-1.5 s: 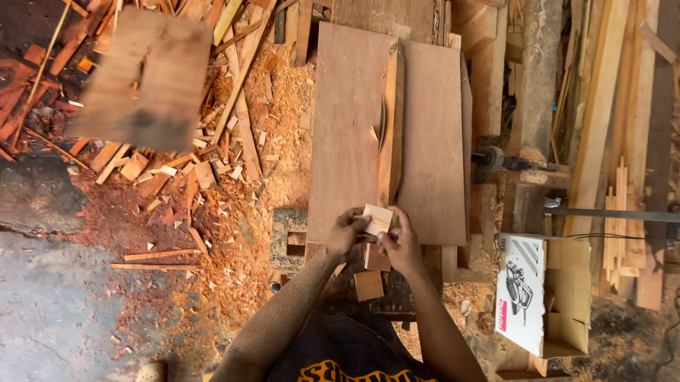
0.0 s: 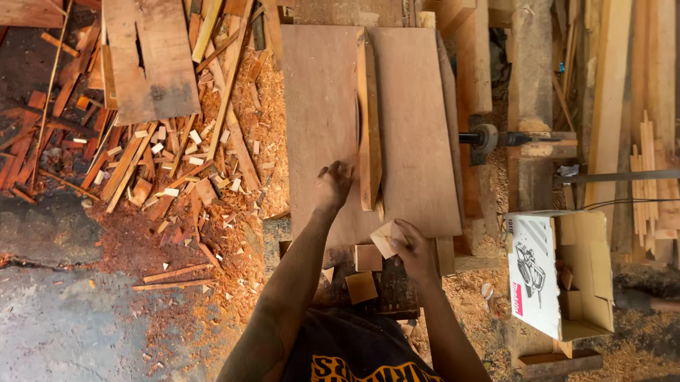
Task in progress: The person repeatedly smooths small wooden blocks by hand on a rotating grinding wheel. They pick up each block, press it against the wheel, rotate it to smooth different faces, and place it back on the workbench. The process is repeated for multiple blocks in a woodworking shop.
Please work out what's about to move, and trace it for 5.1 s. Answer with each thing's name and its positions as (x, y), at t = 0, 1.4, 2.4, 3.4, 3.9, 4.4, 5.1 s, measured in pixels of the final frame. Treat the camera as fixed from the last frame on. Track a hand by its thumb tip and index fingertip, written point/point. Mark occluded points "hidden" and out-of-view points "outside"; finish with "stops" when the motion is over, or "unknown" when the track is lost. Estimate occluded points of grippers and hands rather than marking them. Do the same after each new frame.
pale wooden block: (388, 239) (363, 217) (369, 131) (387, 252) (463, 257) hidden hidden
left hand: (347, 172)/(339, 168) (353, 213)/(360, 221) (368, 190)/(364, 165) (382, 249)/(374, 249) (282, 220)/(287, 215) (324, 276)/(318, 252) (286, 249)/(281, 237)
right hand: (392, 242)/(397, 220) (372, 231)/(371, 195) (374, 140)/(379, 113) (393, 267)/(400, 238) (467, 271)/(487, 258) (522, 285)/(531, 283) (357, 299)/(378, 284)

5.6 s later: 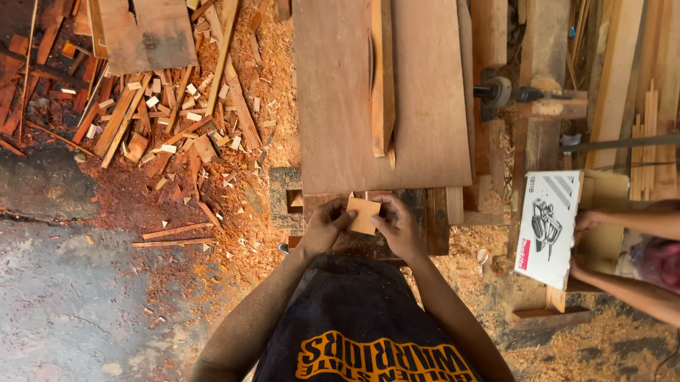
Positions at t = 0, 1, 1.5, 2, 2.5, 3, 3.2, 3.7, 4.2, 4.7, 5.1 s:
orange-tan wooden block: (363, 215) (365, 127) (371, 163) (372, 147) (367, 119) (366, 91) (366, 85) (374, 170) (386, 186) (370, 182) (369, 179)
left hand: (353, 213)/(355, 210) (359, 161)/(348, 140) (361, 157)/(368, 155) (360, 169)/(358, 151) (365, 159)/(353, 133) (354, 147)/(340, 122) (335, 166)/(324, 147) (358, 177)/(356, 173) (362, 200)/(363, 195) (361, 184)/(368, 181) (360, 171)/(372, 166)
right hand: (370, 219)/(374, 196) (368, 137)/(371, 111) (384, 165)/(389, 134) (377, 157)/(378, 121) (368, 129)/(374, 95) (372, 99)/(375, 67) (372, 93)/(376, 61) (377, 181)/(381, 145) (381, 204)/(402, 172) (369, 203)/(388, 186) (379, 192)/(372, 152)

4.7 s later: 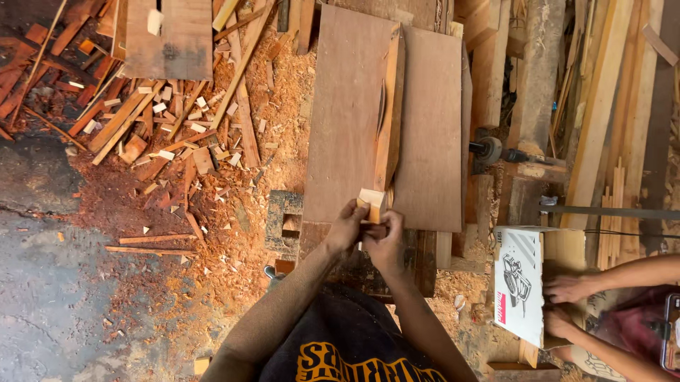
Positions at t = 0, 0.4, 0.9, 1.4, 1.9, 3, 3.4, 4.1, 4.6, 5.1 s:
orange-tan wooden block: (371, 205) (369, 201) (374, 170) (377, 129) (376, 112) (376, 222) (374, 226) (369, 208) (376, 175) (372, 141)
left hand: (364, 206)/(369, 204) (362, 194)/(374, 191) (375, 203)/(361, 172) (384, 164)/(361, 135) (346, 189)/(329, 169) (375, 228)/(360, 218) (366, 227)/(357, 220) (364, 209)/(369, 199) (364, 191)/(358, 174) (379, 178)/(368, 155)
right hand: (369, 225)/(389, 211) (380, 216)/(378, 177) (378, 182)/(385, 153) (386, 143)/(387, 114) (385, 120)/(388, 95) (377, 243)/(394, 212) (372, 245)/(392, 217) (371, 229)/(390, 203) (380, 189)/(389, 161) (376, 150)/(385, 127)

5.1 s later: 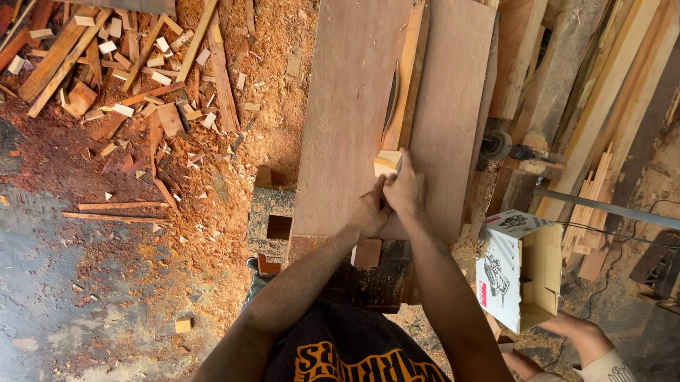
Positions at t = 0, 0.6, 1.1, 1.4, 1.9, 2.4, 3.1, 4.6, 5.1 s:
orange-tan wooden block: (388, 163) (401, 128) (383, 218) (391, 244) (396, 245) (383, 249) (391, 167) (407, 274) (571, 341)
left hand: (391, 206)/(381, 175) (379, 236)/(376, 210) (366, 224)/(361, 214) (381, 247)/(377, 246) (364, 241)/(372, 236) (378, 234)/(387, 234) (392, 208)/(382, 170) (376, 307)/(371, 304) (360, 287)/(357, 253)
right hand: (392, 176)/(405, 149) (406, 136)/(419, 110) (388, 230)/(403, 204) (394, 258)/(412, 235) (388, 263)/(416, 252) (398, 269)/(395, 228) (395, 177)/(408, 148) (404, 287)/(428, 268) (531, 323)/(543, 335)

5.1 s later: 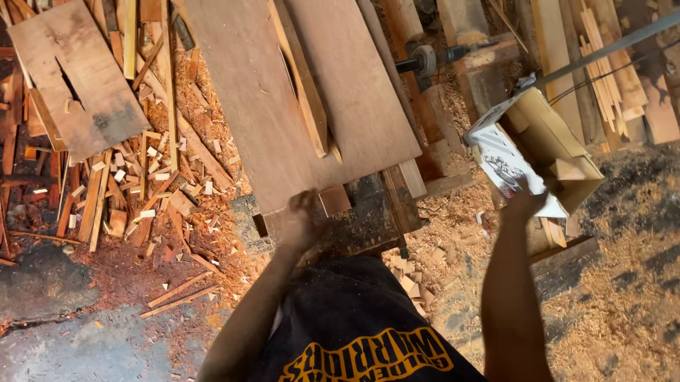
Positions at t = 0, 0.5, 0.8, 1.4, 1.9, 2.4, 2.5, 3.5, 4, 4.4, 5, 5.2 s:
reddish-orange wooden block: (335, 201) (336, 196) (325, 190) (322, 164) (317, 167) (310, 135) (311, 136) (302, 85) (326, 152) (335, 182) (320, 195) (326, 199)
left hand: (327, 216)/(310, 188) (330, 212)/(336, 193) (326, 210)/(308, 174) (315, 177)/(315, 168) (305, 163)/(309, 154) (321, 170)/(305, 149) (320, 170)/(304, 148) (295, 175)/(288, 164) (308, 186)/(304, 182) (329, 197)/(324, 194) (311, 194)/(320, 186) (322, 192)/(331, 181)
right hand: (520, 178)/(545, 185) (359, 197)/(354, 181) (334, 200)/(331, 170) (332, 177)/(325, 152) (322, 170)/(311, 138) (312, 147)/(310, 112) (313, 146)/(309, 112) (310, 93)/(306, 62) (335, 159)/(327, 130) (336, 201)/(333, 167) (327, 204)/(327, 178) (333, 209)/(313, 171)

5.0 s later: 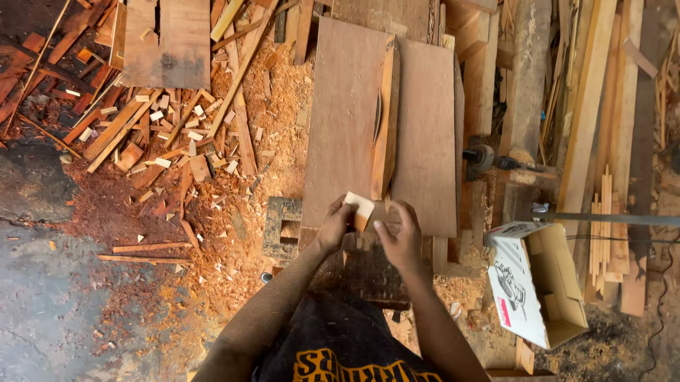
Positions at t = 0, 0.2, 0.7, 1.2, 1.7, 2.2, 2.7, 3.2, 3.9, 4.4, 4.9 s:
reddish-orange wooden block: (359, 210) (366, 215) (371, 172) (370, 125) (373, 107) (377, 151) (380, 204) (369, 201) (371, 149) (376, 118) (377, 121)
left hand: (355, 206)/(363, 202) (363, 208)/(372, 202) (366, 202)/(360, 172) (372, 157)/(360, 132) (345, 177)/(334, 162) (340, 197)/(335, 189) (346, 181)/(346, 181) (361, 198)/(363, 193) (374, 181)/(365, 160) (372, 175)/(365, 156) (357, 214)/(356, 197)
right hand: (371, 220)/(384, 199) (378, 228)/(372, 188) (380, 186)/(382, 156) (376, 136)/(382, 109) (379, 113)/(385, 89) (379, 160)/(381, 141) (380, 218)/(398, 195) (380, 214)/(386, 184) (374, 159)/(383, 133) (380, 126)/(390, 102) (376, 129)/(389, 107)

